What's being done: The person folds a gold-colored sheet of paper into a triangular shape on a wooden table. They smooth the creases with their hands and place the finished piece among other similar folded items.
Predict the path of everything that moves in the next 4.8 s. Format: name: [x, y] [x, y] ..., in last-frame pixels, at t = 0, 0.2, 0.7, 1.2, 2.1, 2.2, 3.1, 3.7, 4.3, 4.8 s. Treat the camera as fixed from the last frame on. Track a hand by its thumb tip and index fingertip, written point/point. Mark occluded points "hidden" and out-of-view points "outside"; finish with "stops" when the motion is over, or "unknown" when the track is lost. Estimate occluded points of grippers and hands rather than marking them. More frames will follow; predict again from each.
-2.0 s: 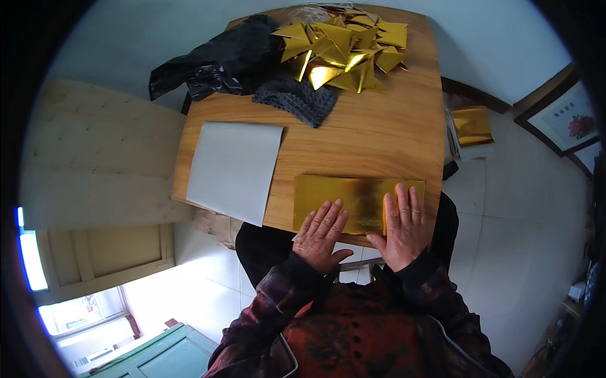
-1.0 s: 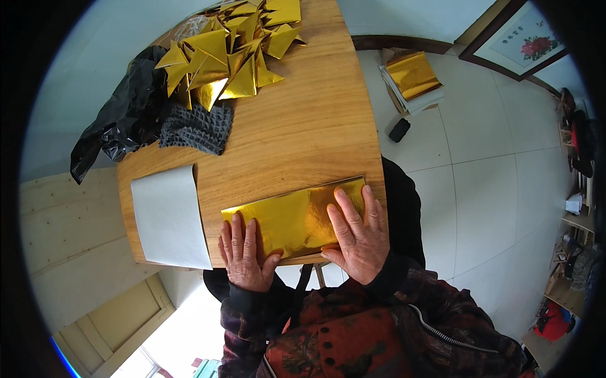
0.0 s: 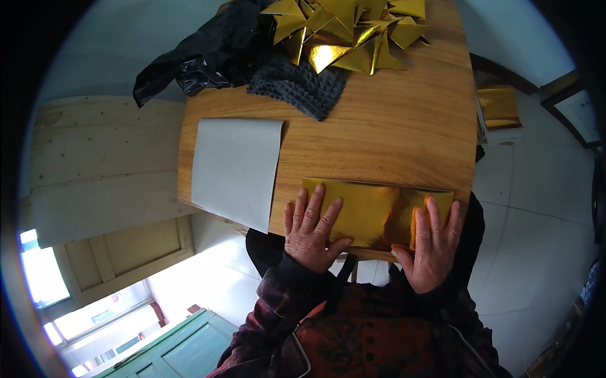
gold foil paper sheet: [377, 215] [378, 215] [371, 212] [377, 207] [373, 208] [374, 207] [385, 192] [374, 202] stops
left hand: [350, 241]/[340, 199] [349, 239]/[338, 199] [340, 239]/[332, 196] [329, 220]/[325, 192] [341, 235]/[331, 194] [341, 234]/[332, 192] [336, 211]/[330, 179] [348, 225]/[336, 184] [403, 255]/[399, 211] [331, 236]/[333, 209]
right hand: [397, 251]/[421, 208] [395, 251]/[421, 208] [383, 256]/[412, 211] [311, 266]/[313, 224] [372, 273]/[396, 230] [378, 273]/[404, 232] [318, 236]/[326, 192] [390, 236]/[413, 200] [394, 235]/[415, 200] [389, 234]/[413, 197]

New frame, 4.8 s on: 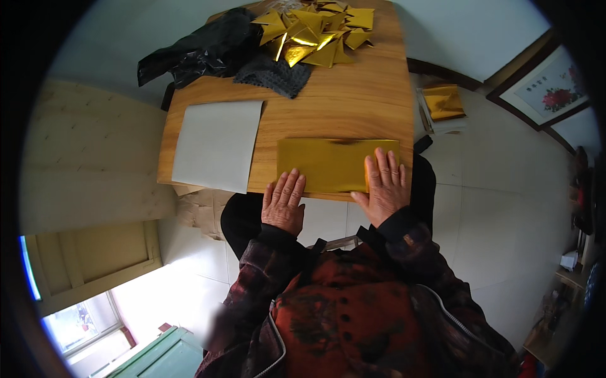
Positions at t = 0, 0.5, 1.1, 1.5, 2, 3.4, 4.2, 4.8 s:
gold foil paper sheet: [338, 165] [338, 161] [335, 169] [337, 175] [322, 184] [314, 180] [327, 151] [326, 150]
left hand: [300, 207]/[302, 176] [295, 202]/[299, 172] [288, 187]/[295, 174] [281, 203]/[277, 187] [306, 193]/[310, 193] [301, 191]/[303, 186] [348, 187]/[338, 150] [350, 191]/[337, 152]
right hand: [353, 195]/[368, 156] [358, 225]/[372, 185] [398, 206]/[406, 196] [386, 206]/[389, 200] [365, 220]/[368, 206] [385, 191]/[384, 192] [387, 162]/[393, 164] [349, 186]/[353, 158]

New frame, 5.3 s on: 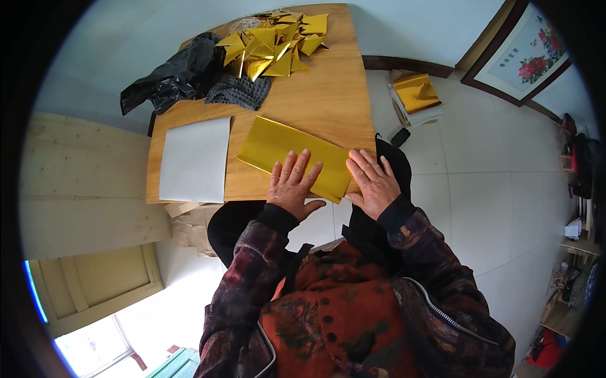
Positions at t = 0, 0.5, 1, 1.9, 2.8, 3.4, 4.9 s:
left hand: [322, 203]/[319, 164] [323, 196]/[331, 180] [317, 208]/[330, 174] [303, 161]/[289, 139] [281, 168]/[270, 137] [327, 202]/[333, 177] [309, 161]/[302, 165]
right hand: [348, 197]/[351, 162] [356, 190]/[354, 166] [357, 175]/[352, 162] [315, 171]/[311, 147] [352, 175]/[348, 152] [355, 180]/[351, 158] [354, 157]/[363, 156]

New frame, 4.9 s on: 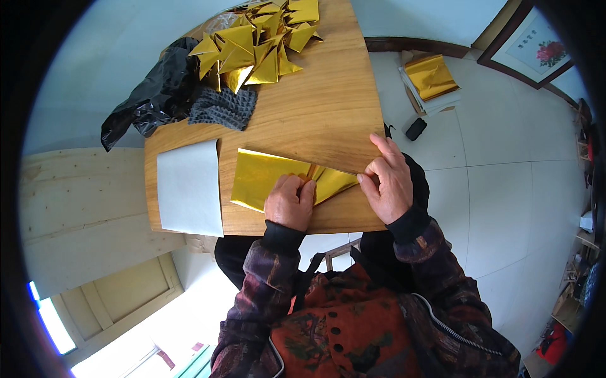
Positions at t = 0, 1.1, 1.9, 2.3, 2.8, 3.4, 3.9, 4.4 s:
left hand: [311, 184]/[304, 188] [309, 184]/[301, 190] [307, 186]/[298, 192] [309, 186]/[300, 192] [309, 186]/[299, 192] [301, 185]/[300, 182] [310, 226]/[304, 201] [301, 220]/[298, 205]
right hand: [363, 176]/[374, 176] [348, 198]/[353, 183] [313, 239]/[314, 194] [316, 237]/[317, 193] [319, 240]/[317, 191] [321, 233]/[311, 194] [333, 228]/[308, 200] [336, 228]/[308, 198]

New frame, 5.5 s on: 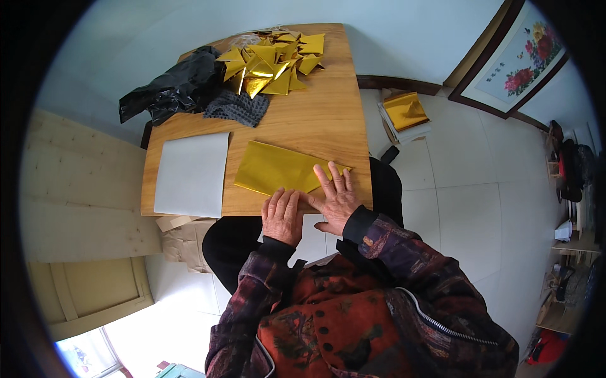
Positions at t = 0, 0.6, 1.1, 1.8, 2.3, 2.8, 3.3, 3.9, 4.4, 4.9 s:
gold foil paper sheet: [289, 171] [286, 173] [285, 170] [287, 170] [286, 170] [287, 170] [286, 169] [288, 169] [288, 166] [299, 188]
left hand: [299, 212]/[297, 192] [297, 218]/[297, 197] [298, 213]/[300, 195] [297, 211]/[300, 193] [296, 213]/[299, 195] [296, 211]/[300, 194] [288, 213]/[291, 195] [280, 211]/[285, 191] [286, 212]/[274, 178] [291, 231]/[286, 206]
right hand: [318, 225]/[299, 194] [325, 223]/[322, 175] [326, 212]/[335, 169] [329, 204]/[333, 166] [329, 218]/[329, 180] [351, 195]/[362, 162] [315, 221]/[308, 187] [309, 231]/[299, 198] [322, 226]/[321, 204] [311, 223]/[303, 209]

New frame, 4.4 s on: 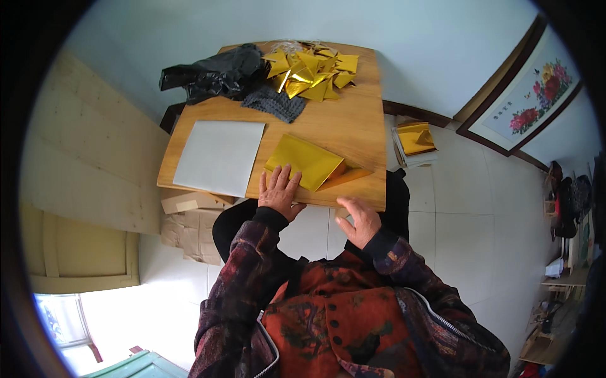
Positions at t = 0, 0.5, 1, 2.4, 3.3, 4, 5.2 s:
gold foil paper sheet: [312, 164] [320, 184] [330, 196] [321, 191] [323, 194] [325, 188] [330, 187]
left hand: [302, 206]/[298, 173] [306, 223]/[307, 198] [314, 218]/[316, 199] [319, 206]/[312, 172] [314, 204]/[308, 170] [308, 211]/[314, 174] [314, 196]/[311, 169]
right hand: [338, 220]/[339, 200] [327, 218]/[320, 205] [338, 175]/[348, 174] [327, 199]/[326, 169] [327, 197]/[327, 167] [349, 220]/[347, 189] [361, 215]/[361, 190]

